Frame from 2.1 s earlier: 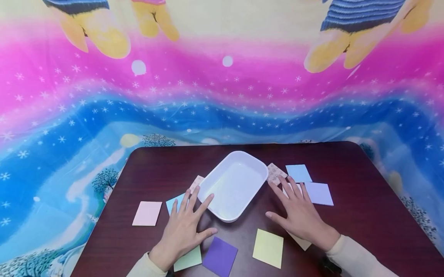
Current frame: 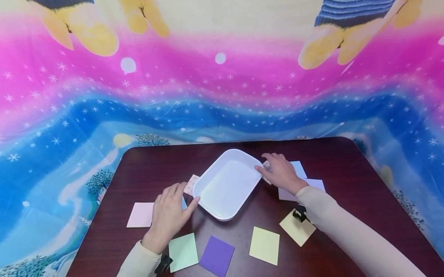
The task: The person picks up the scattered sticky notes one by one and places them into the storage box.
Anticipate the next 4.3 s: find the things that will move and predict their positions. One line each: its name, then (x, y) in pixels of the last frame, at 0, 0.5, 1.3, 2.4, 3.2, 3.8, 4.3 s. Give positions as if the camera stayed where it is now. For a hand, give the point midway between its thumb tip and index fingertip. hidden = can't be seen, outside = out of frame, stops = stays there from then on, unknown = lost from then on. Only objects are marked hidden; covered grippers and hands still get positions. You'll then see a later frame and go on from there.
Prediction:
white plastic storage box: (228, 184) (228, 184) (230, 185) (237, 190) (239, 193) stops
right hand: (262, 162) (260, 164) (265, 169) (279, 185) (281, 196) (282, 201) (281, 205)

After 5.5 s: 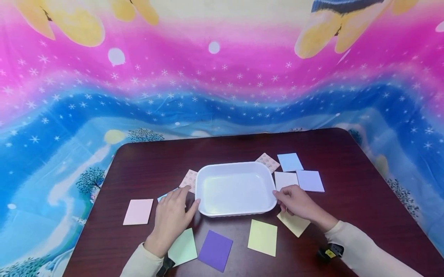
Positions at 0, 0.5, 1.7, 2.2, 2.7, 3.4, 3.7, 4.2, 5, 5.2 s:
lavender sticky note pad: (310, 181) (310, 181) (310, 181) (310, 181) (310, 181) (310, 180) (312, 181) (314, 184) (307, 173) (297, 175)
left hand: (196, 195) (195, 194) (207, 194) (215, 196) (222, 196) (223, 198) unknown
right hand: (278, 200) (283, 186) (297, 179) (309, 174) (312, 174) (311, 180) (312, 181) (318, 180) (311, 167) (301, 169)

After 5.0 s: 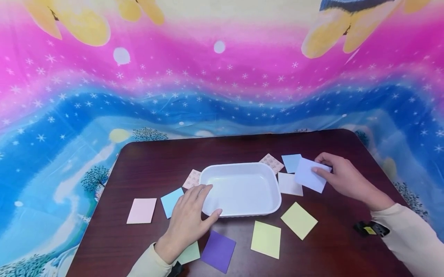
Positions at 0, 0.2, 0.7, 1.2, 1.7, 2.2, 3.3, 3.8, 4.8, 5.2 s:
lavender sticky note pad: (312, 175) (302, 177) (279, 179) (259, 187) (251, 193) (250, 196) stops
left hand: (218, 199) (216, 199) (211, 198) stops
right hand: (316, 169) (306, 171) (283, 174) (262, 181) (254, 189) (253, 191) (251, 192) (250, 186) (265, 182) (275, 182)

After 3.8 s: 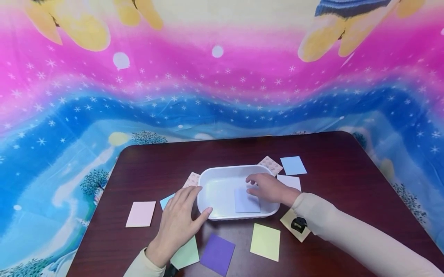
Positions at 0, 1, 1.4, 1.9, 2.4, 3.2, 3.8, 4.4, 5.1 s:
right hand: (249, 188) (264, 183) (274, 183) (286, 181) (297, 173) (295, 174) (287, 180) (280, 184) (275, 190)

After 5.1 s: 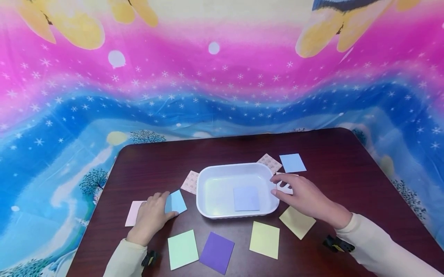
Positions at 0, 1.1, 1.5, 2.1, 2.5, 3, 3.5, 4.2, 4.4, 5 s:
cyan sticky note pad: (173, 204) (172, 206) (168, 202) (173, 192) (181, 189) (195, 186) (205, 186) (217, 189) (219, 192) (221, 198)
left hand: (174, 204) (171, 202) (166, 198) (172, 189) (179, 186) (193, 183) (204, 183) (216, 186) (218, 187) (222, 193)
right hand: (274, 188) (258, 194) (252, 193) (251, 191) (254, 190) (258, 188) (263, 188) stops

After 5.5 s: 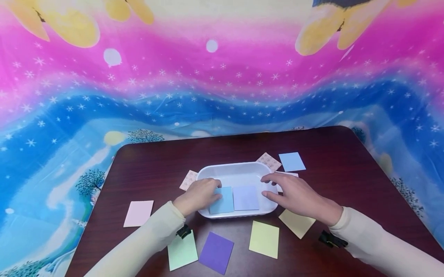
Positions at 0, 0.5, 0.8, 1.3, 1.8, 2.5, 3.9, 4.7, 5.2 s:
left hand: (223, 192) (226, 193) (227, 192) (228, 187) (228, 183) (213, 182) (227, 192) (240, 201) (246, 207)
right hand: (265, 188) (264, 188) (265, 188) (264, 188) (264, 188) (259, 189) (273, 179) (288, 168) (293, 163)

